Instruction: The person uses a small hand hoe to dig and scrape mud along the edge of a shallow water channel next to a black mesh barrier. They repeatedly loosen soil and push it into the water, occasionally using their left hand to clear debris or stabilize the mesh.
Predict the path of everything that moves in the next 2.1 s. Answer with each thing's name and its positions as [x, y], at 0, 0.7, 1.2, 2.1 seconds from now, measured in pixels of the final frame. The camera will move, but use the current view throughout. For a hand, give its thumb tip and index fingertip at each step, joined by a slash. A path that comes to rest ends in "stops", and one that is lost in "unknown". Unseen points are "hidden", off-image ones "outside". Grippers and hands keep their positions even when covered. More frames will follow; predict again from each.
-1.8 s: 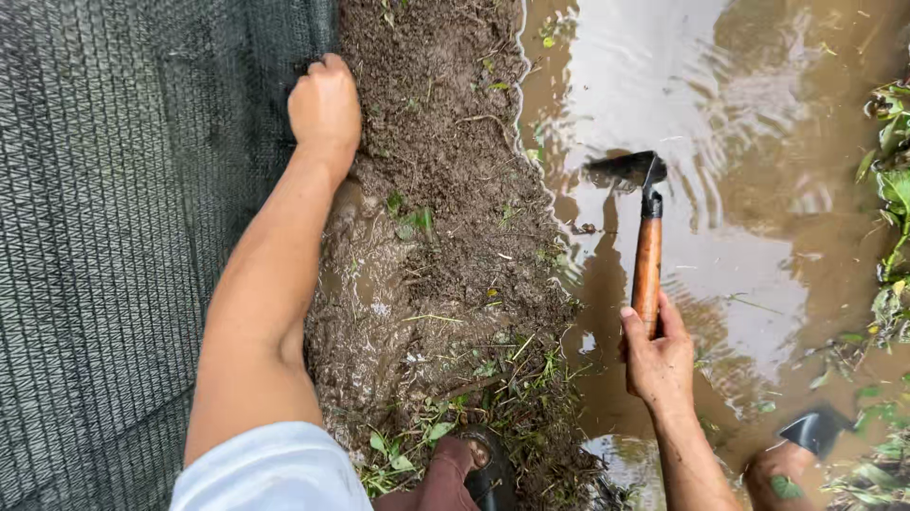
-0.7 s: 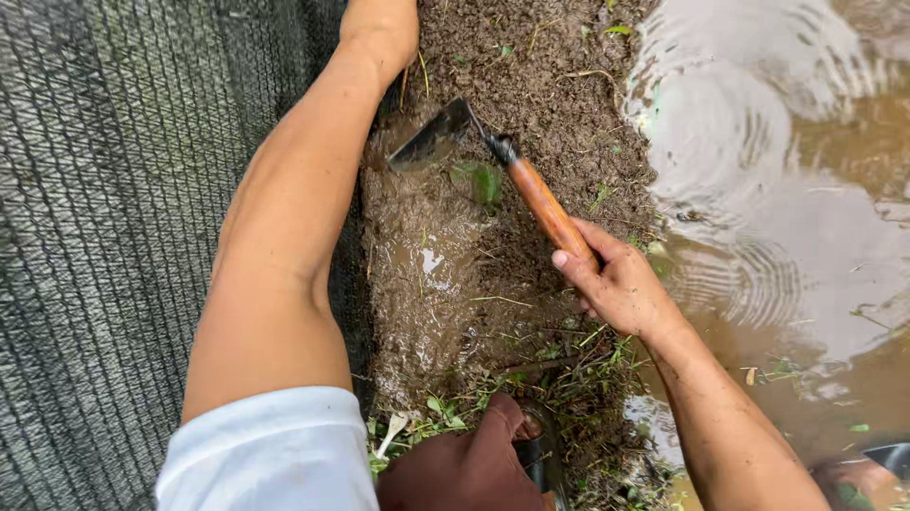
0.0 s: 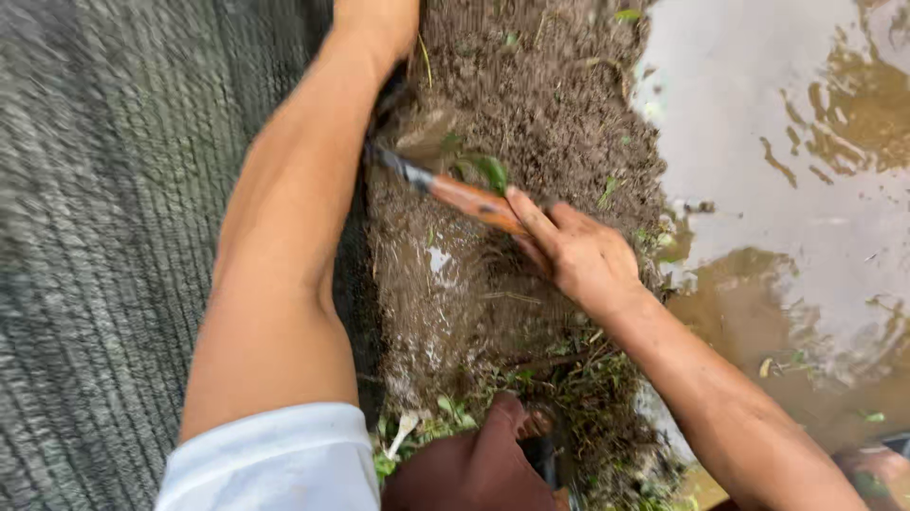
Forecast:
small hand hoe with wooden handle: [441, 187] outside [826, 79] outside
left hand: [406, 24]/[412, 11] [420, 43]/outside [433, 32]/outside [413, 36]/outside
right hand: [530, 250]/[519, 199] [462, 49]/outside [734, 169]/[746, 159] [855, 131]/[862, 151]

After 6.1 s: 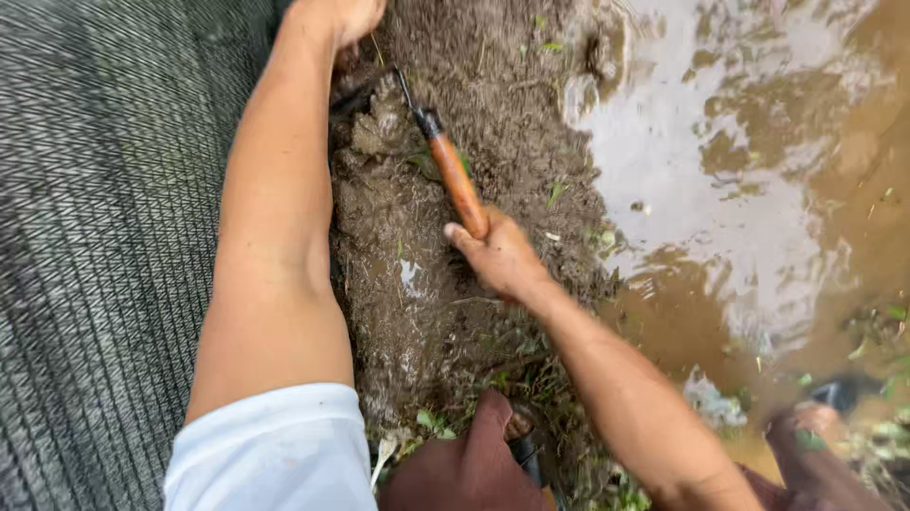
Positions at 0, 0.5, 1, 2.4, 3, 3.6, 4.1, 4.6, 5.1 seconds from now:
small hand hoe with wooden handle: [442, 148] [629, 144] [661, 215] [848, 140] [699, 278] [654, 353] [605, 352] [434, 308] [609, 233]
left hand: outside outside [416, 78]/outside [579, 297]/[576, 248] [598, 311]/[592, 281] [595, 275]/[590, 285] [525, 256]/[532, 231] [411, 288]/[360, 261] [513, 295]/[481, 244]
right hand: [443, 228]/[464, 220] [569, 232]/[577, 242] [612, 274]/[614, 290] [792, 188]/[784, 206] [664, 309]/[660, 320] [626, 395]/[616, 408] [565, 430]/[561, 428] [446, 379]/[465, 365] [597, 283]/[586, 304]

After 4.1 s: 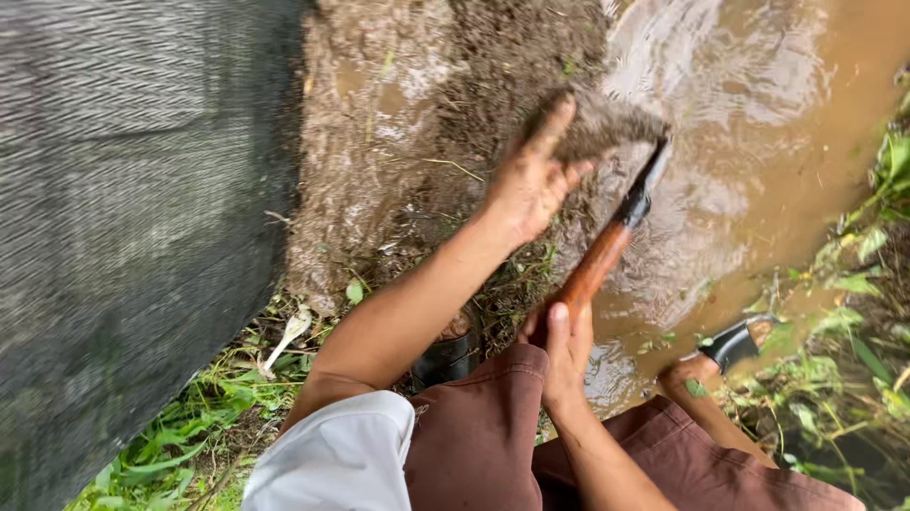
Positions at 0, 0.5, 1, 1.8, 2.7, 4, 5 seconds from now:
small hand hoe with wooden handle: [616, 238] [439, 167] [643, 121] [655, 183] [608, 231] [774, 137] [804, 82]
left hand: [560, 115]/[565, 100] [413, 144]/[363, 87] [524, 175]/[502, 107] [590, 186]/[586, 206] [530, 117]/[536, 109] [333, 213]/[329, 189] [515, 57]/[535, 33]
right hand: [557, 311]/[549, 312] [439, 245]/[459, 237] [617, 174]/[594, 200] [638, 222]/[612, 249] [578, 289]/[558, 303] [716, 185]/[704, 202] [788, 91]/[774, 104]

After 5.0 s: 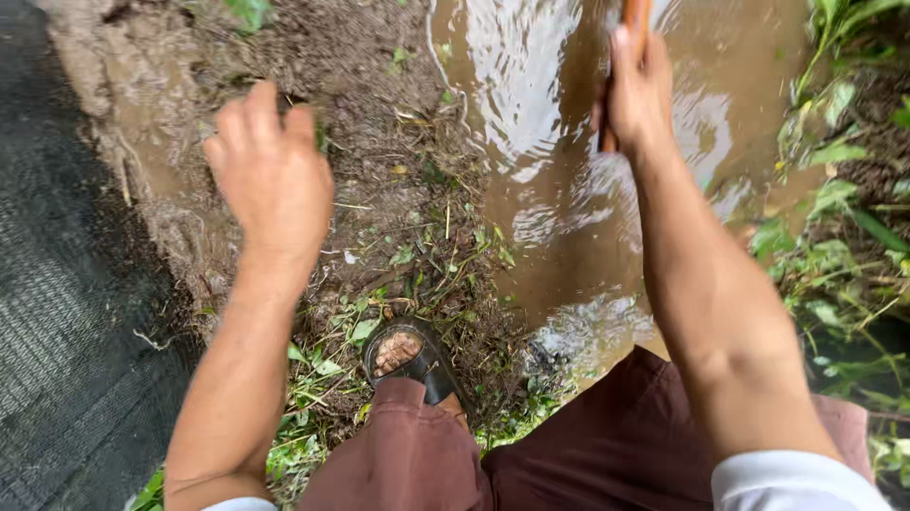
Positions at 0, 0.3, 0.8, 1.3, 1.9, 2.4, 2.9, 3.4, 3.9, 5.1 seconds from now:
small hand hoe with wooden handle: [636, 14] [605, 79] [610, 41] outside [580, 109] [534, 199] [353, 250] [342, 268] [447, 166] [527, 134]
clump of wet mud: hidden hidden hidden hidden hidden [482, 121] [270, 186] [254, 203] [159, 211] hidden
left hand: [297, 136]/[299, 108] [536, 267]/[526, 227] [537, 209]/[530, 198] [491, 125]/[491, 145] [488, 90]/[497, 105] [413, 105]/[454, 91] [230, 194]/[262, 173] [242, 203]/[259, 181] [182, 232]/[90, 213] [277, 304]/[237, 265]
right hand: [622, 32]/[620, 46] outside/[599, 22] outside/[622, 2] [592, 31]/[615, 45] [557, 175]/[569, 184] [500, 267]/[511, 269] [366, 336]/[388, 312] [357, 340]/[379, 312] [427, 283]/[461, 275] [501, 220]/[519, 219]

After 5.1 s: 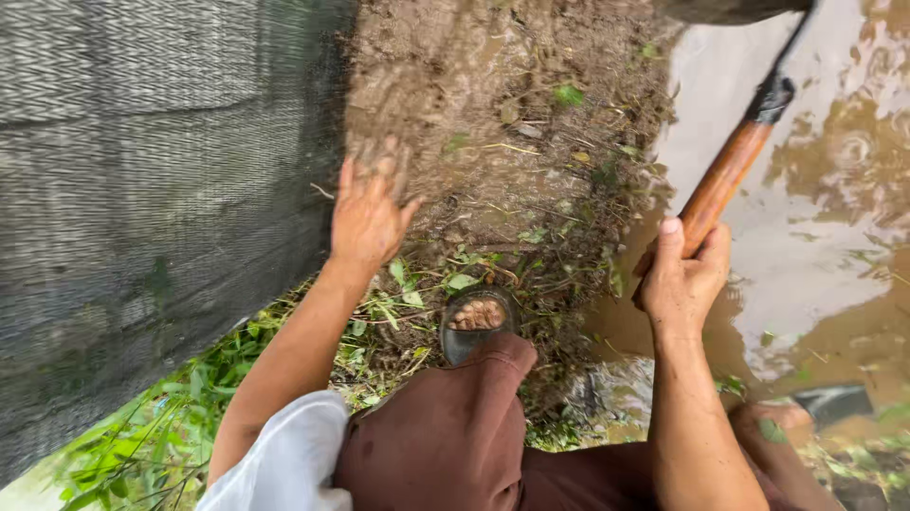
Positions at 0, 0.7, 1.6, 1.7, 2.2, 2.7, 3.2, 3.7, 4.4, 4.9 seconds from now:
small hand hoe with wooden handle: [748, 139] outside [779, 300] [759, 304] [695, 285] [435, 208] [438, 214] [432, 232] [606, 244] [698, 301]
clump of wet mud: hidden hidden hidden hidden [668, 213] [366, 191] [355, 195] [365, 192] hidden hidden
left hand: [411, 199]/[399, 148] [593, 290]/[591, 246] [715, 235]/[745, 247] [722, 233]/[758, 240] [616, 180]/[659, 184] [339, 195]/[372, 177] [374, 179]/[365, 191] [381, 175]/[357, 165] [333, 258]/[342, 258] [420, 143]/[421, 126]
right hand: [671, 211]/[684, 218] [907, 190]/outside [735, 326]/[746, 343] [714, 331]/[718, 349] [641, 334]/[650, 339] [475, 252]/[486, 236] [475, 268]/[482, 248] [474, 278]/[477, 255] [582, 316]/[595, 308] [656, 367]/[674, 366]

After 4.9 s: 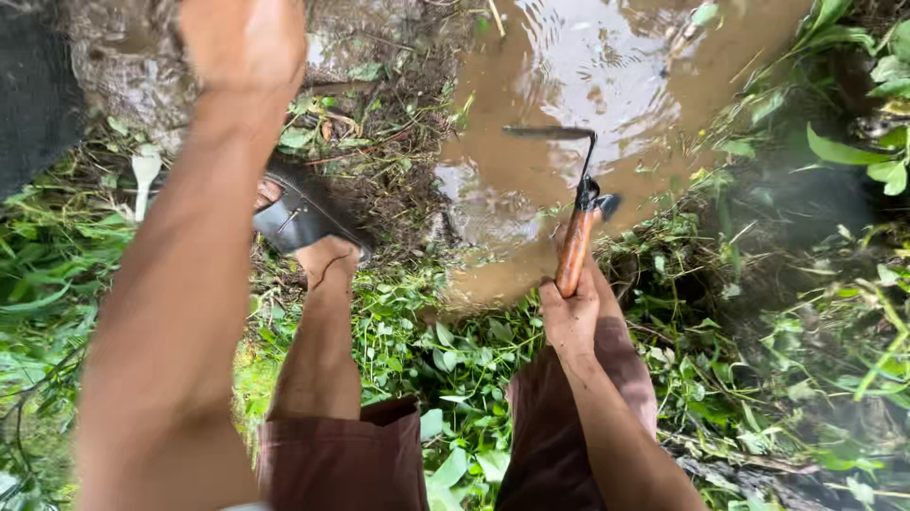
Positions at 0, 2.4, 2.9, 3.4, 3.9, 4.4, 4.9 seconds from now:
small hand hoe with wooden handle: [582, 221] [562, 212] [599, 187] [570, 79] [525, 180] [526, 208] [451, 108]
left hand: [273, 42]/[272, 17] [357, 21]/[311, 8] [356, 152]/[317, 104] [462, 129]/[467, 144] [451, 119]/[467, 136] [483, 117]/[478, 112] [286, 78]/[182, 15]
right hand: [545, 284]/[560, 282] [532, 277]/[541, 272] [559, 233]/[569, 236] [533, 138]/[546, 136] [497, 233]/[509, 230] [476, 276]/[492, 262] [421, 221]/[444, 205]

